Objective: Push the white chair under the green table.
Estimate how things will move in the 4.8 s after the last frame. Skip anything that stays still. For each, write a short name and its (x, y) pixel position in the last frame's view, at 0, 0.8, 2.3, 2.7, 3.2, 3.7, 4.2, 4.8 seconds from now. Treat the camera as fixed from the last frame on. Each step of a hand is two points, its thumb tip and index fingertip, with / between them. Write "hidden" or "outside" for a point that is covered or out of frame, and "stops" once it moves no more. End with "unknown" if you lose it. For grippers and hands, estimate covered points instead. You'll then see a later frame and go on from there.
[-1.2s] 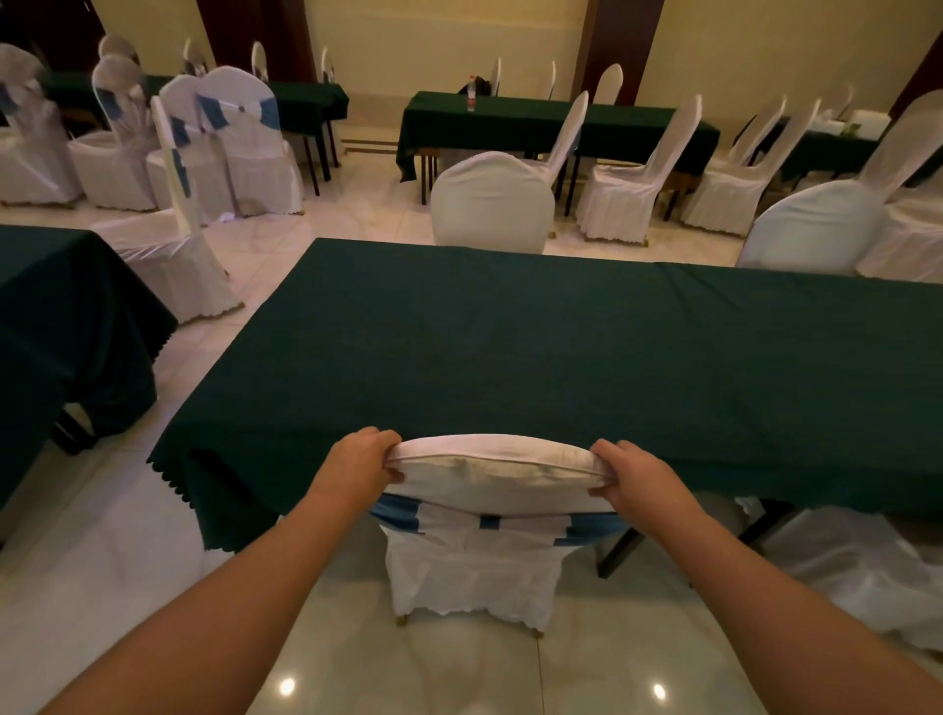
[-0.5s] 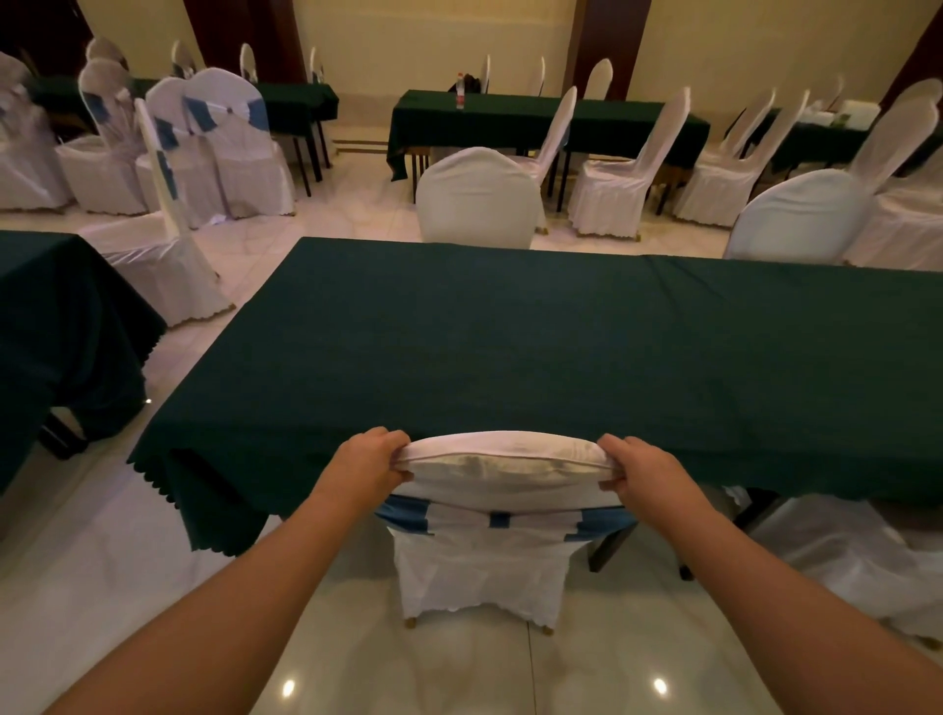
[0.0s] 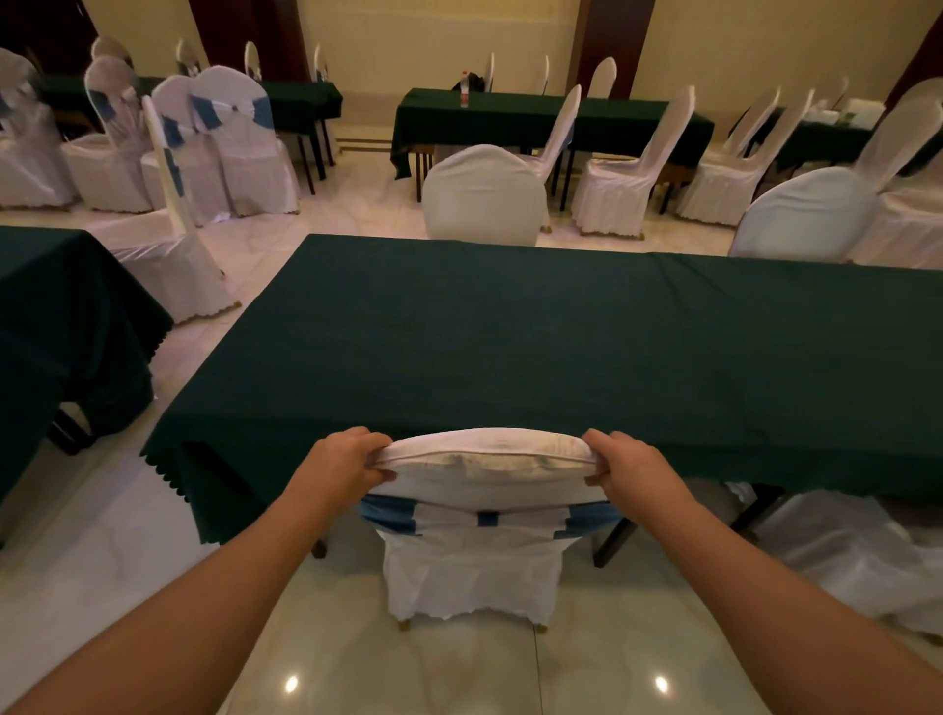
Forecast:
white covered chair with blue sash: (869, 557) (869, 557) (869, 557) (869, 557) outside outside outside outside
left hand: (391, 475)/(389, 454) (476, 473)/(466, 395) outside outside outside outside outside outside
right hand: (596, 475)/(586, 459) (580, 488)/(603, 419) outside outside outside outside outside outside

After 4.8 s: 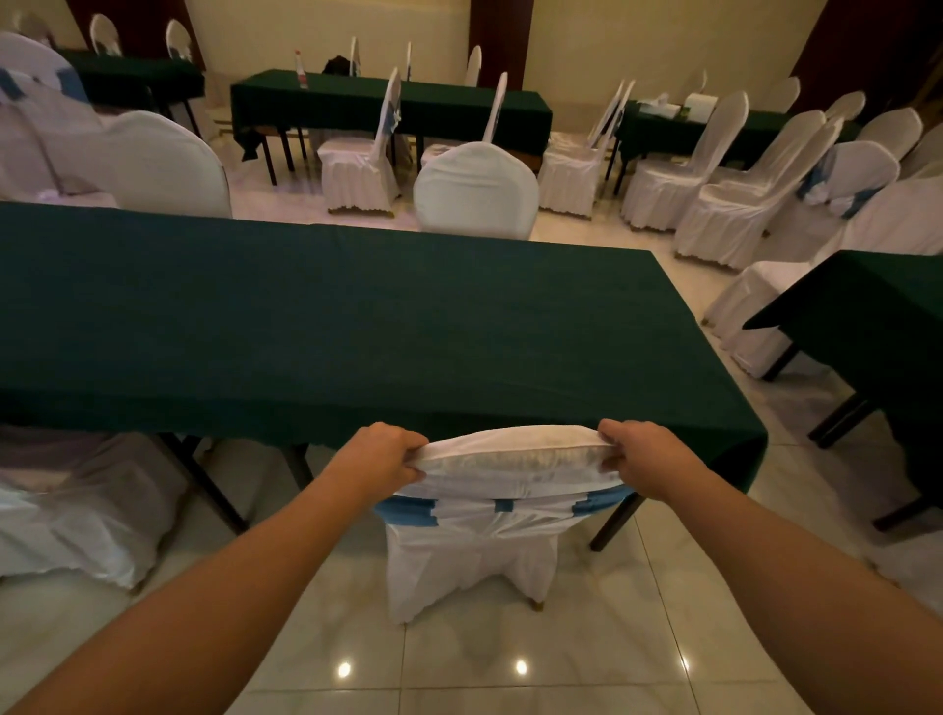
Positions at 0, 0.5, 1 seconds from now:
white covered chair with blue sash: (491, 513) (468, 498) (470, 494)
left hand: (423, 471)/(423, 457) (385, 441)/(391, 424) (385, 431)/(391, 420)
right hand: (614, 466)/(601, 450) (570, 448)/(558, 431) (570, 439)/(559, 427)

